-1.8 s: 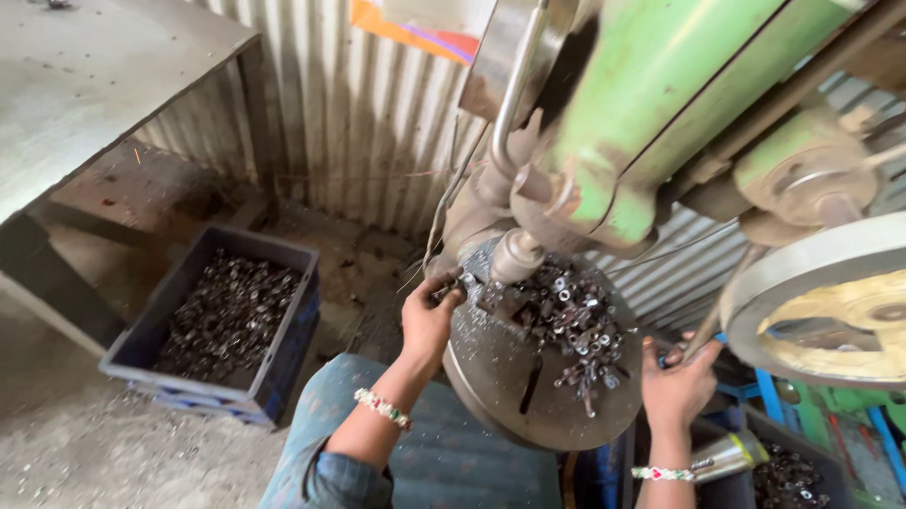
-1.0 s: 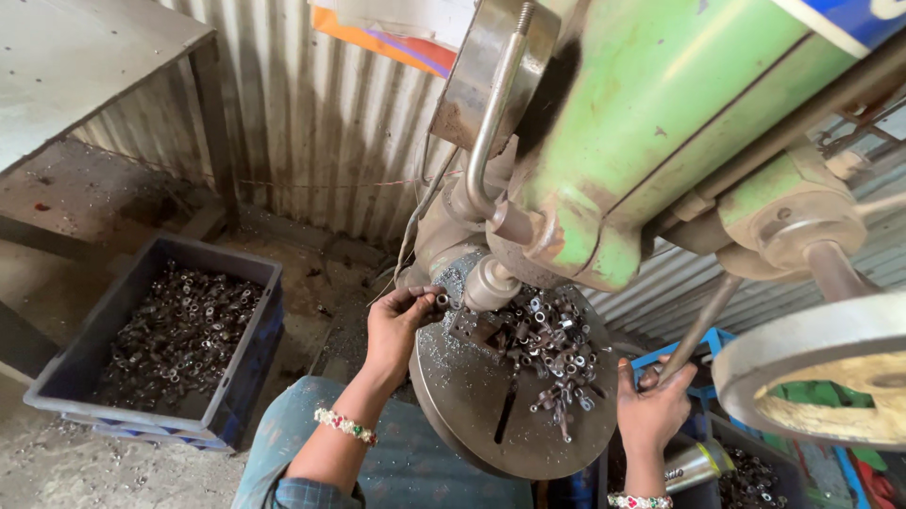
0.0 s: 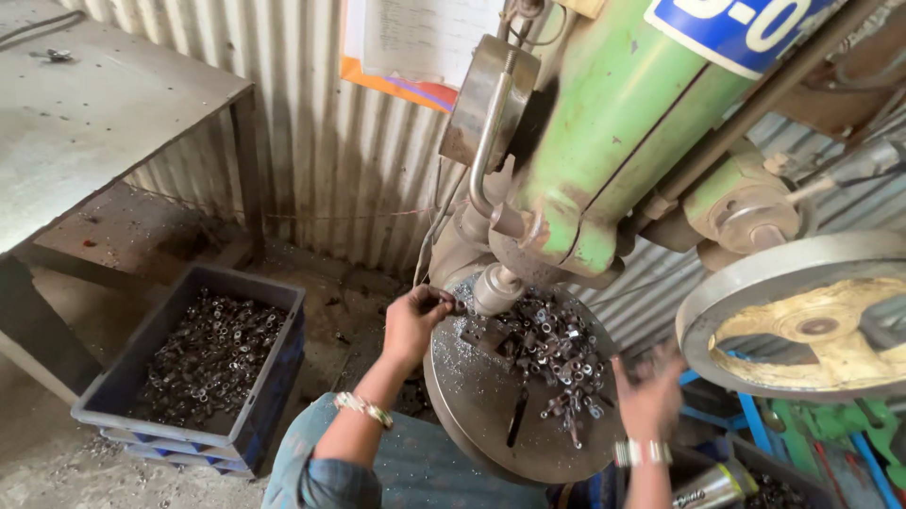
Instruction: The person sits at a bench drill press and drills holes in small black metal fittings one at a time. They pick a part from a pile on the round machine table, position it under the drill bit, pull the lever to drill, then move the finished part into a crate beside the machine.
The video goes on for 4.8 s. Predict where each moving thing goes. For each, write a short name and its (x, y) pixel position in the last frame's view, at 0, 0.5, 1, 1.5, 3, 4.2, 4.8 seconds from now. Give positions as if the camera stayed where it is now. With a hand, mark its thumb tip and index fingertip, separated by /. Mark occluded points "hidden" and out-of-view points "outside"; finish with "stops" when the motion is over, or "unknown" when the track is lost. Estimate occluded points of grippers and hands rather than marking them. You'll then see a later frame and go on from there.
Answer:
steel drill press feed lever: (662, 353) (653, 381) (654, 373) (660, 272) (702, 372) (663, 400) (637, 380)
handful of small black metal fittings: (444, 304) (423, 302) (445, 308) (444, 310) (452, 307) (335, 340) hidden
left hand: (451, 303)/(452, 299) (418, 285)/(408, 302) (453, 295)/(447, 310) (460, 300)/(459, 313) (448, 285)/(445, 294) (352, 324)/(353, 332) (559, 426)/(578, 403)
right hand: (609, 347)/(670, 332) (617, 374)/(659, 366) (612, 369)/(652, 361) (603, 273)/(659, 250) (651, 385)/(677, 395) (632, 379)/(660, 376) (612, 374)/(648, 359)

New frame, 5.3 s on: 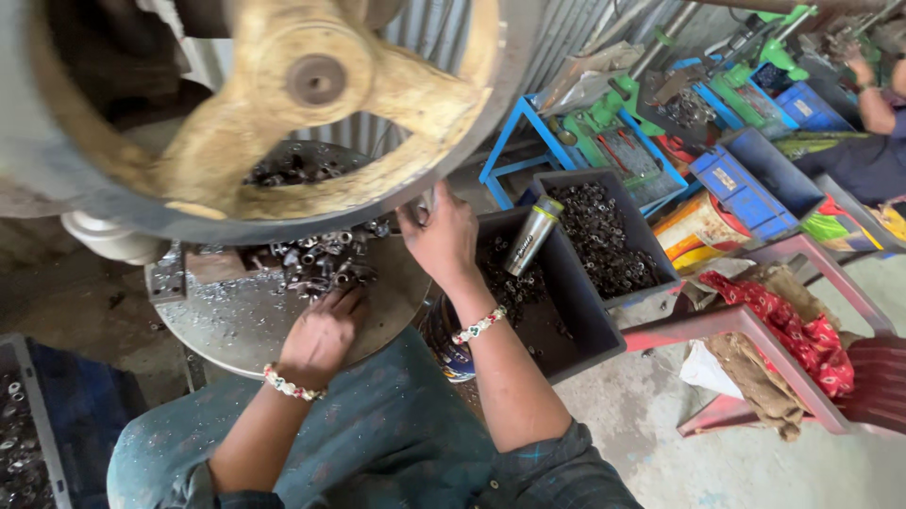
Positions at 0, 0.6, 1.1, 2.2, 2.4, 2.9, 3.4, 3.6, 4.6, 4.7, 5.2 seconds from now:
steel drill press feed lever: (426, 202) (439, 205) (455, 189) (407, 96) (375, 67) (443, 185) (435, 118) (417, 95) (457, 105) (454, 123) (450, 117)
handful of small black metal fittings: (340, 291) (212, 320) (150, 285) (173, 255) (170, 253) (139, 258) (175, 255) (179, 259) (24, 385) hidden hidden
left hand: (348, 324)/(363, 301) (253, 302)/(216, 296) (134, 264)/(141, 267) (174, 252)/(178, 249) (174, 244)/(180, 246) (109, 243)/(128, 273) (165, 231)/(179, 255) (176, 237)/(191, 253) outside/(17, 356) (140, 323)/(142, 322) (337, 305)/(315, 295)
right hand: (398, 204)/(423, 185) (415, 198)/(425, 184) (418, 190)/(440, 177) (348, 130)/(389, 80) (315, 70)/(378, 14) (409, 203)/(437, 170) (399, 197)/(428, 160) (362, 156)/(398, 107) (426, 181)/(453, 159) (419, 180)/(446, 160) (411, 180)/(441, 163)

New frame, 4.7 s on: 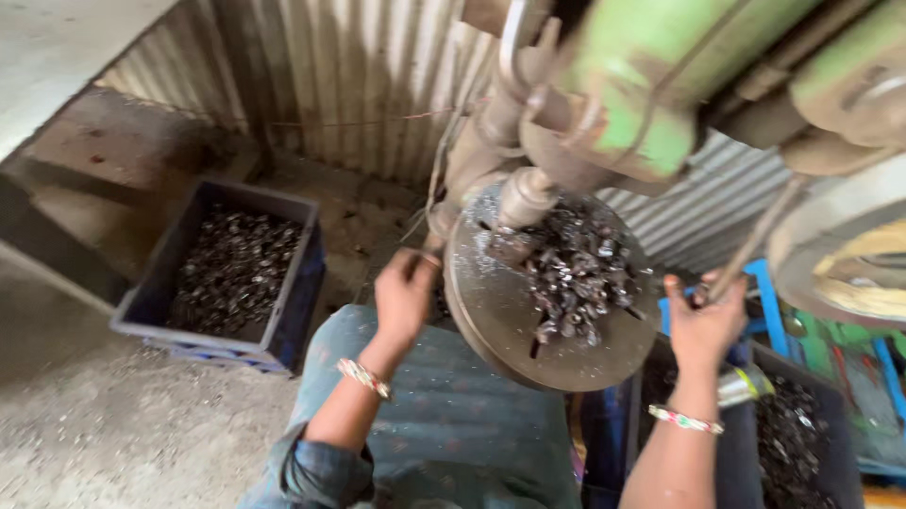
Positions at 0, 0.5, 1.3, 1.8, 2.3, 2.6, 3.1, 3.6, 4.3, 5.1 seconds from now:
steel drill press feed lever: (740, 259) (744, 252) (743, 253) (725, 199) (753, 254) (747, 248) (751, 256) (732, 212) (739, 275) (736, 249)
handful of small black metal fittings: hidden (534, 308) (471, 236) (471, 222) (422, 201) (465, 226) (461, 242) (471, 233) (262, 222) hidden
left hand: (433, 257)/(429, 257) (542, 335)/(530, 315) (478, 221)/(480, 227) (482, 220)/(478, 212) (429, 189)/(426, 195) (468, 207)/(463, 220) (462, 225)/(470, 238) (488, 219)/(484, 236) (276, 211)/(247, 240) (542, 314)/(552, 298)
right hand: (668, 283)/(709, 283) (664, 279)/(705, 282) (667, 283)/(713, 277) (667, 193)/(759, 174) (660, 279)/(712, 272) (660, 284)/(710, 278) (663, 288)/(713, 285) (651, 216)/(708, 192) (675, 298)/(705, 293) (660, 274)/(697, 271)

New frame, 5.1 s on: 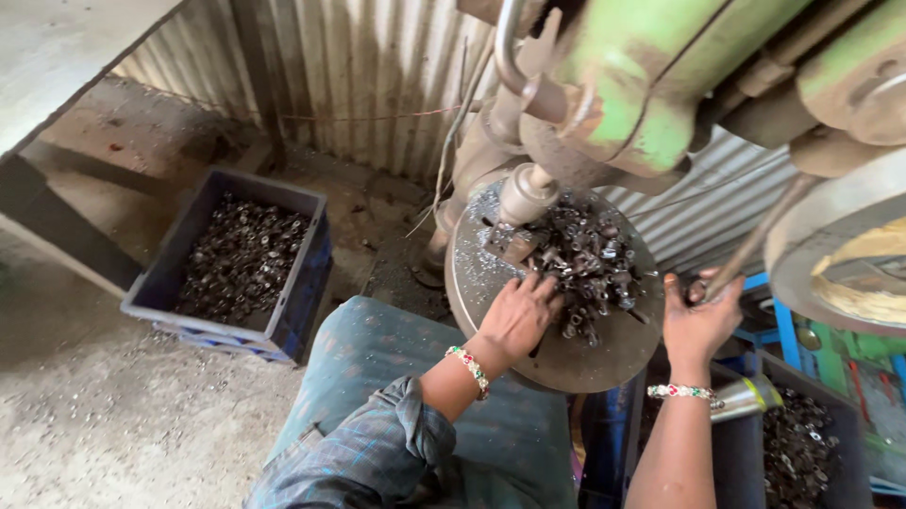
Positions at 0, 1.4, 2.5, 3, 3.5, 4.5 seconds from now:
steel drill press feed lever: (743, 254) (743, 197) (728, 271) (737, 231) (740, 245) (739, 270)
handful of small black metal fittings: (549, 287) (484, 216) (466, 218) (475, 229) (486, 220) (249, 226)
left hand: (543, 313)/(553, 297) (484, 216)/(481, 209) (471, 202)/(459, 220) (487, 209)/(487, 229) (477, 204)/(476, 213) (256, 217)/(267, 233)
right hand: (665, 277)/(703, 275) (664, 195)/(731, 171) (651, 288)/(701, 281) (646, 244)/(714, 229) (656, 262)/(712, 254) (661, 296)/(700, 296)

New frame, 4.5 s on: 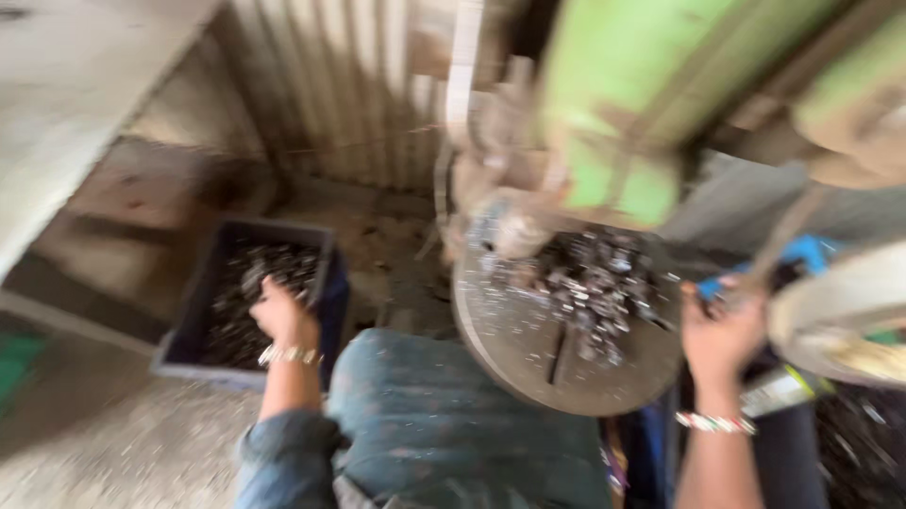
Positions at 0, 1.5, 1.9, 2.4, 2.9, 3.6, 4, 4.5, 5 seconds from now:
steel drill press feed lever: (764, 259) (724, 304) (694, 319) (700, 222) (693, 262) (681, 322) (713, 324) (755, 326) (731, 296)
handful of small black metal fittings: hidden (440, 258) (458, 256) (440, 267) (394, 238) (440, 260) (444, 262) (463, 247) (477, 237)
left hand: (263, 269)/(276, 282) (433, 257)/(437, 249) (455, 251)/(461, 246) (441, 255)/(439, 239) (386, 217)/(397, 229) (444, 239)/(447, 251) (456, 241)/(460, 255) (458, 238)/(460, 248) (469, 220)/(470, 223)
right hand: (684, 294)/(726, 290) (704, 298)/(737, 267) (688, 290)/(687, 300) (660, 230)/(674, 224) (646, 318)/(665, 301) (653, 305)/(692, 298) (650, 180)/(707, 145) (689, 326)/(727, 307) (693, 286)/(718, 293)

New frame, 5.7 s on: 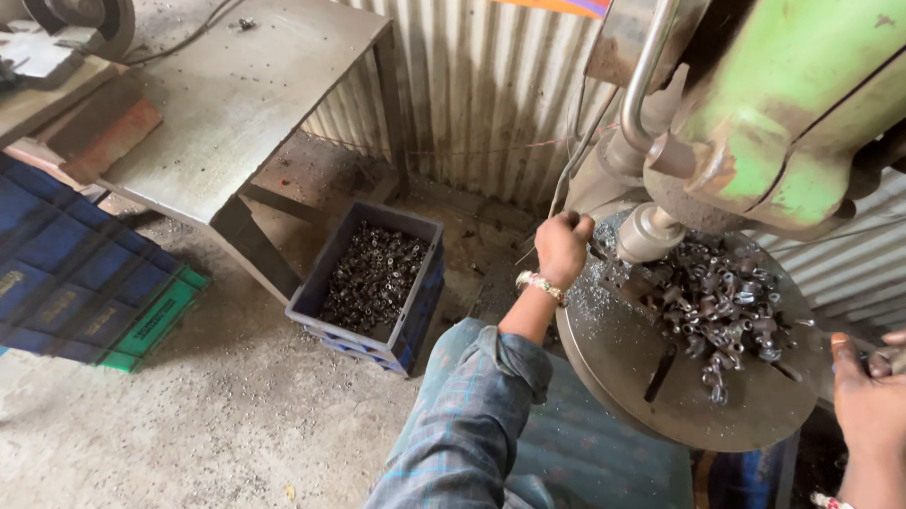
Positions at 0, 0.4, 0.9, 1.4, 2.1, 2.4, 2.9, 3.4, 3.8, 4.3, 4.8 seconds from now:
steel drill press feed lever: (889, 362) (903, 352) (897, 358) outside (858, 362) (866, 367) outside outside outside (892, 356) (900, 354)
handful of small black metal fittings: (589, 243) (586, 252) (571, 262) (423, 251) hidden hidden hidden hidden hidden hidden hidden
handful of small black metal fittings: hidden hidden hidden hidden (693, 357) (640, 349) (590, 261) (598, 254) (588, 249) (537, 235) (579, 246)
left hand: (588, 223)/(581, 232) (589, 237)/(579, 252) (563, 239)/(558, 243) (440, 236)/(427, 250) (679, 390)/(695, 385) (644, 362)/(638, 335) (602, 265)/(594, 266) (601, 252)/(604, 254) (602, 245)/(594, 254) (536, 204)/(528, 236) (581, 220)/(572, 237)
right hand: (839, 345)/(878, 353) (832, 333)/(882, 350) (831, 339)/(885, 340) (835, 337)/(894, 347) (822, 338)/(839, 324) (828, 337)/(864, 327) (837, 343)/(902, 344) (820, 277)/outside (815, 253)/outside (817, 345)/(890, 342) (812, 346)/(889, 342)

